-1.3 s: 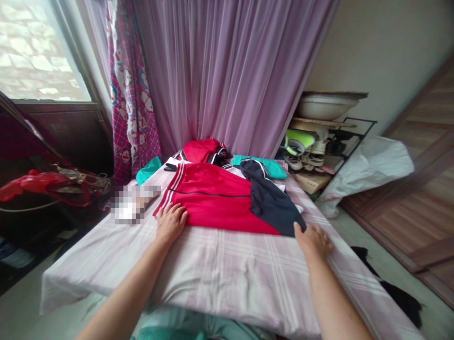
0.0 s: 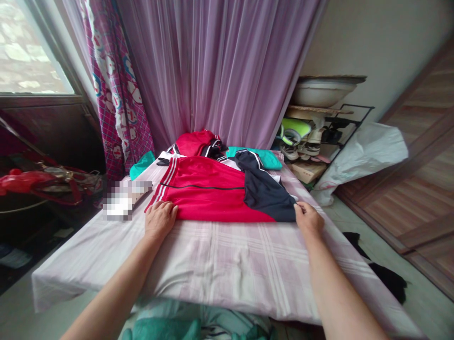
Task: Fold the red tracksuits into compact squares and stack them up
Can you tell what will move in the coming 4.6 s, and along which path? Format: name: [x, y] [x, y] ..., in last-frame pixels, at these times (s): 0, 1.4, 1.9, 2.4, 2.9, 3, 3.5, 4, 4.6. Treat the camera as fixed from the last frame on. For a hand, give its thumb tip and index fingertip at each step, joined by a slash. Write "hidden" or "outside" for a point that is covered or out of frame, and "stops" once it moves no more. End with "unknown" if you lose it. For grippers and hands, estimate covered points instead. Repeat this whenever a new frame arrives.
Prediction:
left hand: [177, 206]/[176, 208] [176, 205]/[178, 203] [178, 203]/[178, 203] [177, 201]/[177, 200] [165, 218]/[168, 207] [163, 215]/[169, 205] [159, 220]/[169, 216] [177, 207]/[181, 201] [173, 197]/[174, 194]
right hand: [296, 206]/[295, 205] [243, 162]/[242, 162] [252, 193]/[252, 185] [256, 206]/[255, 198] [292, 222]/[278, 213] [290, 218]/[278, 211] [302, 228]/[290, 224] [268, 210]/[266, 202] [272, 211]/[269, 208]

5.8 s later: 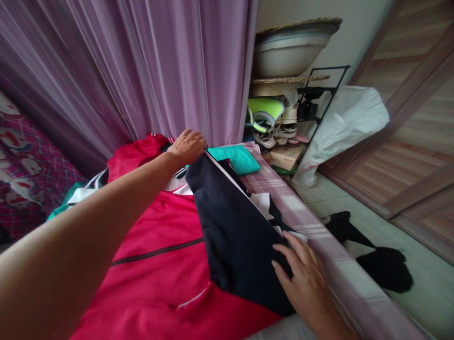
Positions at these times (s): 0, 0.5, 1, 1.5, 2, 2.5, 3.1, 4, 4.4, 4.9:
red tracksuit jacket with navy and white sleeves: [184, 246] [177, 261] [171, 255] [172, 260] [167, 273] [168, 255] [168, 254] [172, 254] [174, 258] [176, 258]
left hand: [204, 150]/[205, 147] [132, 216]/[129, 209] [94, 283]/[109, 270] outside/[82, 323] outside/[68, 327] [126, 302]/[125, 273] [115, 308]/[124, 281] [123, 307]/[127, 279] [122, 308]/[127, 280] [99, 325]/[119, 295]
right hand: [277, 258]/[272, 246] [289, 258]/[280, 246] [303, 268]/[290, 258] [302, 270]/[289, 264] [314, 278]/[295, 267] [171, 282]/[180, 252] [274, 276]/[263, 251] [216, 256]/[221, 233] [200, 273]/[202, 245] [226, 267]/[226, 245]

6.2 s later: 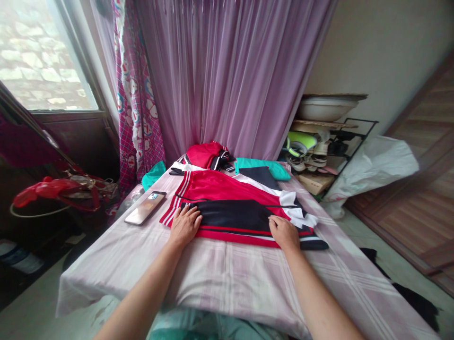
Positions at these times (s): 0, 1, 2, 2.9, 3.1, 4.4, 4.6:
left hand: [201, 216]/[202, 213] [203, 212]/[201, 216] [217, 210]/[217, 200] [216, 210]/[215, 200] [216, 211]/[215, 200] [193, 183]/[191, 180] [194, 190]/[192, 186]
right hand: [273, 220]/[266, 218] [273, 218]/[267, 217] [245, 168]/[246, 169] [240, 168]/[241, 171] [238, 172]/[238, 173] [235, 195]/[232, 194] [235, 194]/[232, 194]

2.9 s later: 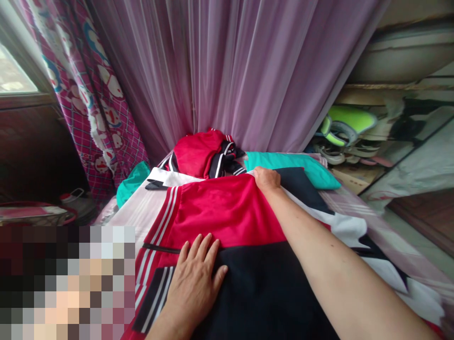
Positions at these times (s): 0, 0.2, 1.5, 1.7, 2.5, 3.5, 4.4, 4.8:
red tracksuit jacket with navy and white sleeves: [252, 244] [248, 245] [243, 247] [242, 248] [243, 248] [249, 246] stops
left hand: [222, 266]/[219, 241] [222, 267]/[220, 241] [178, 214]/[177, 204] [180, 231]/[179, 215] [165, 195]/[169, 191] [189, 220]/[186, 203] stops
right hand: [255, 172]/[256, 175] [252, 178]/[252, 178] [253, 227]/[246, 223] [253, 226]/[246, 223] [254, 227]/[246, 223] [285, 182]/[288, 173] [303, 165]/[300, 164] [277, 182]/[274, 170]

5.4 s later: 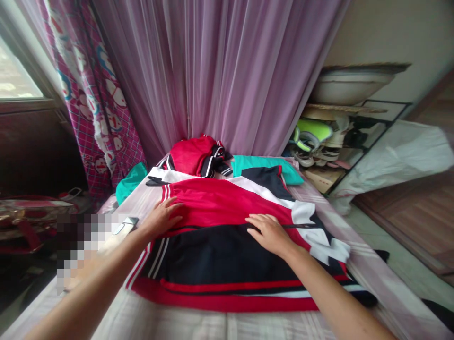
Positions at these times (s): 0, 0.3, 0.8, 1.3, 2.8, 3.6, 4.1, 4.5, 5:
left hand: [182, 216]/[185, 205] [174, 233]/[177, 231] [170, 232]/[170, 235] [188, 231]/[184, 236] [208, 227]/[205, 217] [208, 260]/[208, 240] [188, 248]/[187, 235] [181, 242]/[181, 232] [196, 268]/[197, 250]
right hand: [250, 228]/[244, 221] [254, 233]/[248, 225] [257, 235]/[251, 230] [261, 229]/[262, 228] [248, 198]/[249, 189] [259, 251]/[255, 234] [305, 258]/[297, 248] [305, 259]/[296, 250] [273, 268]/[267, 247]

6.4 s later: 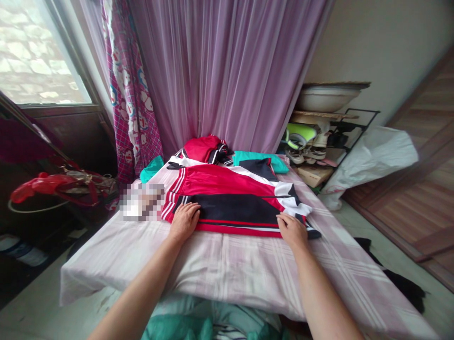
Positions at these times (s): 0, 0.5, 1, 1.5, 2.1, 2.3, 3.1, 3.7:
left hand: [199, 211]/[201, 207] [172, 206]/[167, 203] [174, 206]/[166, 210] [168, 206]/[164, 208] [169, 203]/[164, 207] [170, 204]/[162, 211] [171, 207]/[162, 213] [169, 210]/[161, 211]

